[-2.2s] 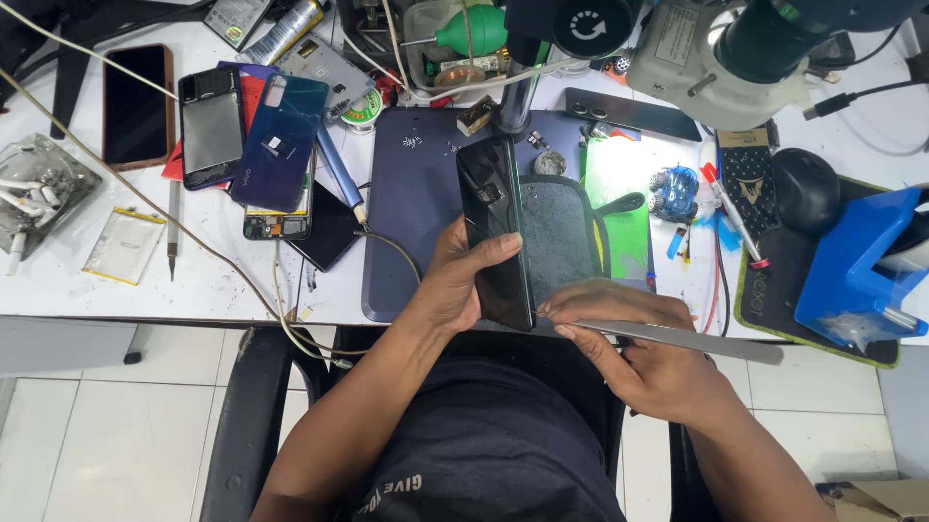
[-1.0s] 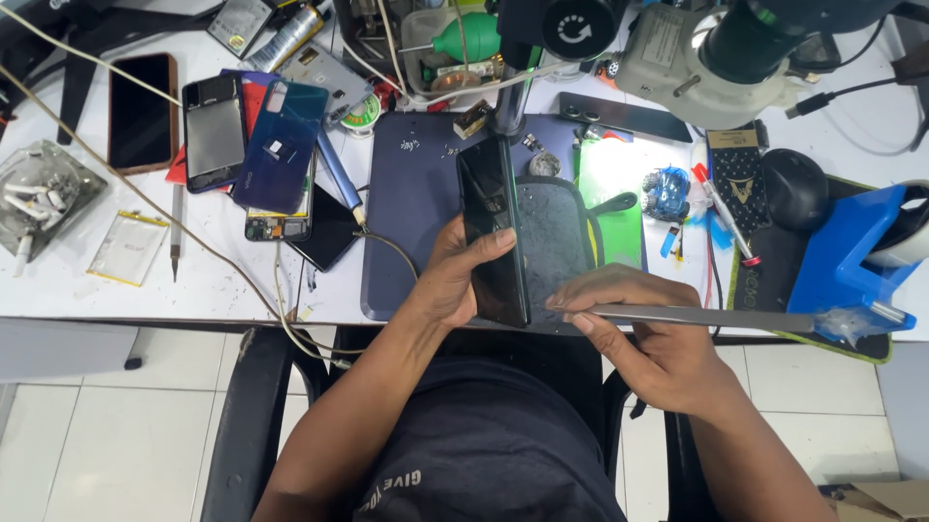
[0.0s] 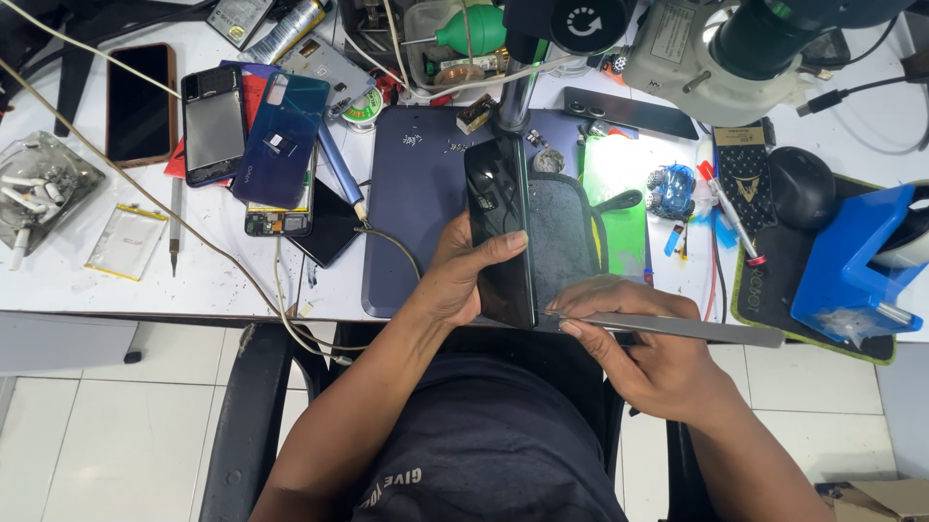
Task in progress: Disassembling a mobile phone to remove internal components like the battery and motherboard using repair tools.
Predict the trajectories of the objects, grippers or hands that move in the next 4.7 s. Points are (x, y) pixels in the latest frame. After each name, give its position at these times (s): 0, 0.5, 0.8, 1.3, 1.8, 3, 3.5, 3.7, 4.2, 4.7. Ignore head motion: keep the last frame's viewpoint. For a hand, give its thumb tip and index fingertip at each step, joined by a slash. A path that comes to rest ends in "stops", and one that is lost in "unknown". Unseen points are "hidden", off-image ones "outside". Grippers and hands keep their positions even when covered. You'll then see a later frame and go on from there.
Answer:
black smartphone with open back: (499, 232) (493, 219) (496, 222) (520, 224) (489, 208) (485, 209) (491, 221) (496, 223) (515, 224) (539, 239)
flat metal tweezers: (671, 326) (854, 242) (700, 219) (702, 235) stops
left hand: (520, 236)/(510, 224) (514, 227)/(509, 205) (522, 237)/(512, 194) (506, 228)/(403, 116) (516, 205)/(463, 153) (520, 210)/(457, 151) (533, 233)/(462, 158) (542, 250)/(460, 159) (548, 269)/(478, 162) (565, 282)/(520, 169)
right hand: (567, 314)/(563, 314) (782, 252)/(794, 267) (701, 252)/(734, 257) (583, 272)/(592, 250) (557, 281)/(537, 260) (561, 279)/(532, 257) (555, 279)/(535, 282) (555, 271)/(547, 284) (568, 211)/(563, 220) (595, 229)/(577, 243)

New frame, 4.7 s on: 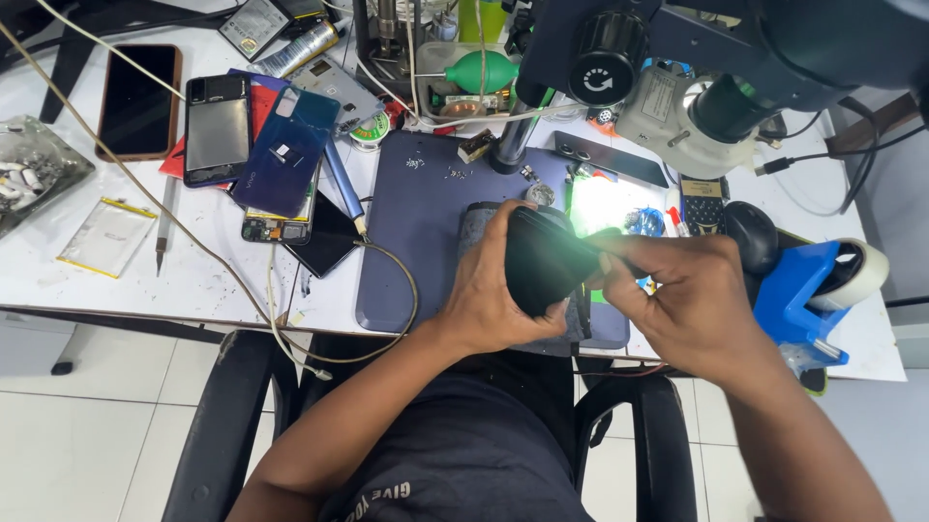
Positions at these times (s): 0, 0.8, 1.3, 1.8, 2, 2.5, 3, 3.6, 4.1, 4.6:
black smartphone with open back: (547, 258) (550, 272) (487, 225) (574, 252) (576, 237) (582, 231) (576, 231) (585, 246) (601, 246) (605, 261)
left hand: (563, 300)/(532, 194) (567, 312)/(548, 219) (489, 221)/(452, 206) (578, 277)/(589, 217) (570, 265)/(586, 203) (574, 263)/(585, 195) (569, 267)/(569, 218) (577, 280)/(581, 235) (582, 289)/(590, 255) (588, 308)/(591, 271)
right hand: (603, 250)/(585, 262) (563, 247)/(596, 276) (537, 262)/(540, 255) (595, 252)/(584, 223) (581, 262)/(577, 209) (579, 246)/(583, 195) (571, 248)/(580, 193) (610, 234)/(600, 212) (623, 255)/(622, 169) (644, 229)/(632, 165)

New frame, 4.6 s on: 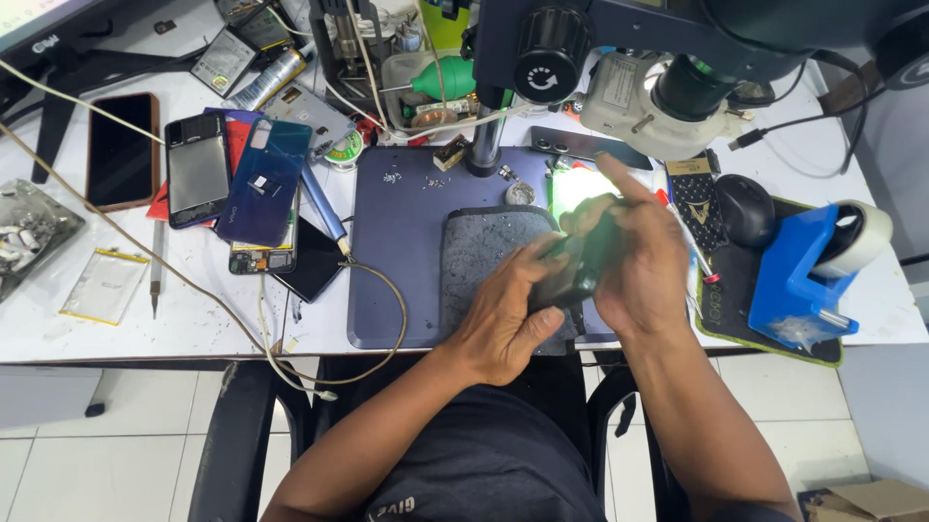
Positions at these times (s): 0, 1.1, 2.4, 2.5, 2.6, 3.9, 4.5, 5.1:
black smartphone with open back: (578, 261) (524, 260) (544, 278) (543, 272) (521, 260) (464, 277) (463, 275) (472, 273)
left hand: (560, 313)/(564, 273) (529, 223)/(520, 248) (538, 244)/(546, 246) (512, 237)/(514, 202) (440, 221)/(434, 183) (403, 224)/(445, 193) (402, 225)/(443, 195) (393, 223)/(453, 196)
right hand: (616, 223)/(599, 159) (578, 257)/(568, 255) (537, 290)/(560, 304) (543, 287)/(561, 288) (547, 301)/(557, 287) (471, 357)/(489, 345) (468, 350)/(484, 344) (505, 262)/(501, 247)

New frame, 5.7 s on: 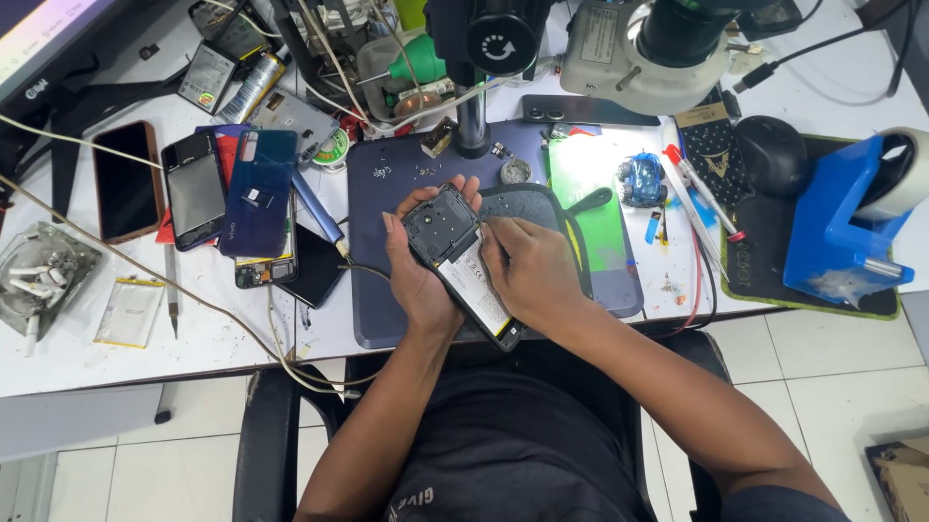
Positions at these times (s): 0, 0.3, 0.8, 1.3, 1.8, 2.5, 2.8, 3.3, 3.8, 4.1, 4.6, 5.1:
black smartphone with open back: (464, 267) (462, 264) (477, 259) (475, 263) (490, 278) (497, 270) (475, 245) (467, 271) (453, 263) (459, 264) (455, 263) (477, 254)
left hand: (382, 220)/(435, 195) (382, 216)/(436, 192) (462, 211)/(440, 192) (475, 214)/(446, 205) (488, 225)/(454, 213) (498, 216)/(468, 200) (399, 208)/(433, 167) (417, 211)/(457, 178) (391, 213)/(423, 186) (392, 211)/(427, 179) (377, 220)/(416, 185) (435, 207)/(423, 177)
right hand: (488, 234)/(484, 233) (488, 229)/(485, 232) (488, 257)/(496, 241) (488, 262)/(498, 250) (510, 242)/(492, 242) (528, 213)/(517, 208) (493, 236)/(501, 203) (491, 244)/(497, 226) (490, 344)/(490, 315) (492, 349)/(494, 321) (488, 335)/(494, 277) (507, 304)/(508, 274)

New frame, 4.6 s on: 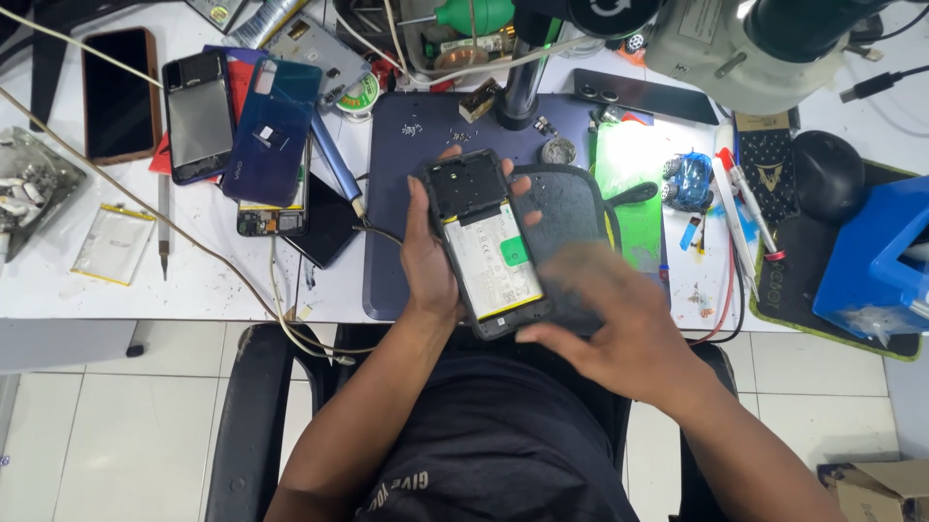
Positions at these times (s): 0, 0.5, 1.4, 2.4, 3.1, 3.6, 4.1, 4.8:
black smartphone with open back: (486, 244) (517, 238) (543, 251) (556, 264) (552, 263) (553, 269) (551, 259) (530, 234)
left hand: (408, 184)/(456, 152) (481, 180)/(469, 145) (530, 177)/(534, 143) (566, 196)/(575, 160) (569, 208)/(555, 175) (578, 219)/(554, 190) (568, 212)/(546, 186) (496, 215)/(498, 155)
right hand: (519, 327)/(536, 267) (539, 296)/(547, 264) (572, 277)/(563, 241) (598, 250)/(581, 236) (580, 243)/(579, 230) (580, 240)/(579, 246) (588, 226)/(575, 224) (523, 263)/(549, 169)

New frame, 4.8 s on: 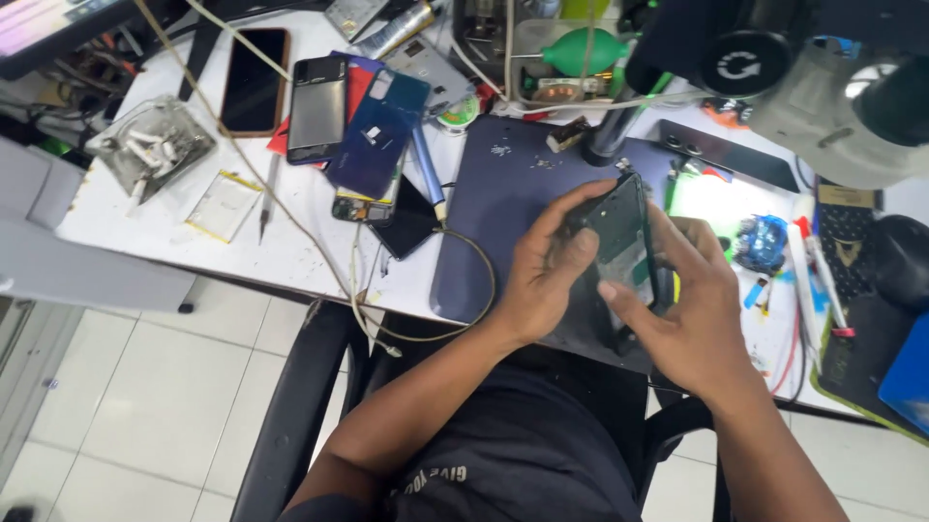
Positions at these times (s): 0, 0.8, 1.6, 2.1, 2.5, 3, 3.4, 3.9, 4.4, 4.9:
black smartphone with open back: (620, 258) (586, 262) (560, 251) (590, 262) (587, 263) (589, 268) (587, 270) (580, 270) (583, 271) (596, 262)
silver craft knife: (269, 199) (276, 183) (697, 303) (787, 307) (783, 313) (767, 355) (781, 311) (774, 328) (771, 346) (709, 378)
left hand: (597, 234)/(605, 182) (575, 218)/(578, 205) (588, 218)/(567, 208) (609, 236)/(574, 232) (610, 234)/(574, 236) (618, 243)/(582, 241) (611, 232)/(590, 221) (601, 222)/(581, 226) (606, 227)/(585, 232) (624, 218)/(606, 224)
right hand: (604, 285)/(645, 203) (247, 245)/(230, 233) (593, 336)/(579, 325) (667, 262)/(679, 255) (660, 260)/(672, 254) (650, 271)/(661, 267) (657, 255)/(648, 249) (647, 263)/(656, 255) (646, 269)/(655, 266) (642, 265)/(650, 264)

